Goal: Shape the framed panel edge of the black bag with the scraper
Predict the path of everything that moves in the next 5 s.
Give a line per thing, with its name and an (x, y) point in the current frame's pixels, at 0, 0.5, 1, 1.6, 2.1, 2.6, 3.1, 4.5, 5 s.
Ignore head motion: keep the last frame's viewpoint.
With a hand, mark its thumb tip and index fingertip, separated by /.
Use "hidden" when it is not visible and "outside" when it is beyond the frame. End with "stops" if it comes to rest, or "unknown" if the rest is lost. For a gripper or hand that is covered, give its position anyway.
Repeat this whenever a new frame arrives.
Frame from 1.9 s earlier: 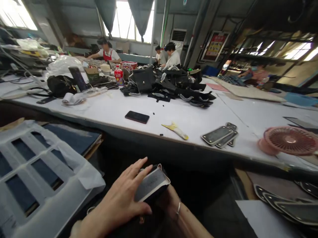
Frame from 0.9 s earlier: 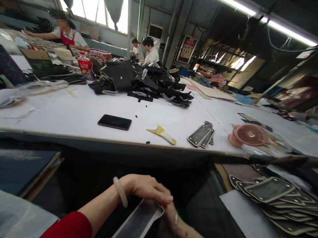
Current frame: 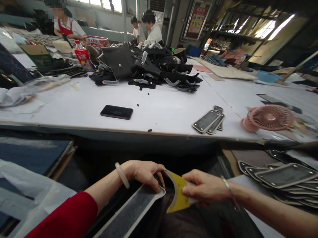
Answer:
black bag with white-edged gray base: (132, 215) (136, 209) (136, 207) (137, 205) (135, 204) (131, 208) (118, 227) (133, 215) (134, 210)
yellow scraper: (182, 193) (173, 201) (170, 201) (166, 201) (164, 202) (160, 199) (153, 204) (162, 170) (148, 165)
left hand: (160, 199)/(170, 180) (161, 195)/(166, 165) (161, 191)/(164, 161) (158, 190)/(164, 159) (156, 189)/(163, 157) (154, 188)/(163, 153) (164, 184)/(162, 169) (151, 174)/(157, 174) (151, 174)/(157, 178)
right hand: (184, 193)/(185, 197) (173, 195)/(176, 203) (168, 194)/(172, 205) (165, 196)/(168, 207) (162, 194)/(165, 206) (161, 194)/(162, 205) (152, 191)/(156, 229) (161, 173)/(150, 176) (142, 172)/(144, 178)

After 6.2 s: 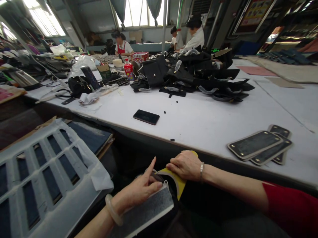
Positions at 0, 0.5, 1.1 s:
yellow scraper: (179, 177) (176, 178) (177, 184)
left hand: (160, 185)/(153, 160) (162, 183)/(167, 181) (162, 184)/(165, 186)
right hand: (167, 164)/(176, 171) (160, 169)/(172, 172) (161, 170)/(172, 177)

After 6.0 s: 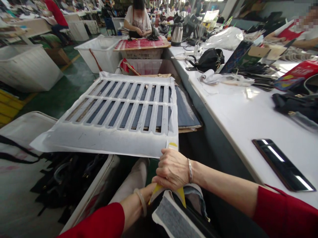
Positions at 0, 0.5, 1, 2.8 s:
black bag with white-edged gray base: hidden hidden (181, 225) outside
yellow scraper: (170, 180) (169, 183) (169, 182) (184, 215)
right hand: (153, 181)/(166, 178) (152, 179)/(166, 178) (152, 177)/(164, 178) (169, 185)/(179, 203)

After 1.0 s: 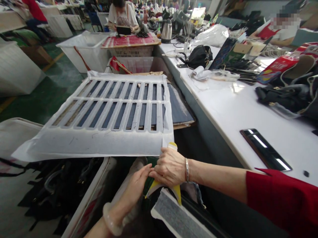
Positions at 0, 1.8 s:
black bag with white-edged gray base: (181, 217) outside
yellow scraper: (167, 178) (183, 208)
left hand: (152, 165)/(156, 164) (162, 198)/(176, 194)
right hand: (150, 175)/(163, 174) (168, 181)/(178, 197)

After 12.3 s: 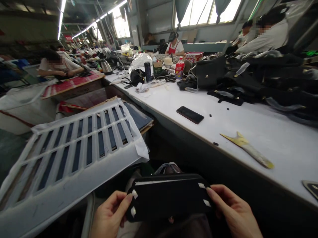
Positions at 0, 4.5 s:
black panel with four taped studs: (169, 200) (170, 190)
left hand: (131, 195)/(130, 203) (134, 181)/(128, 195)

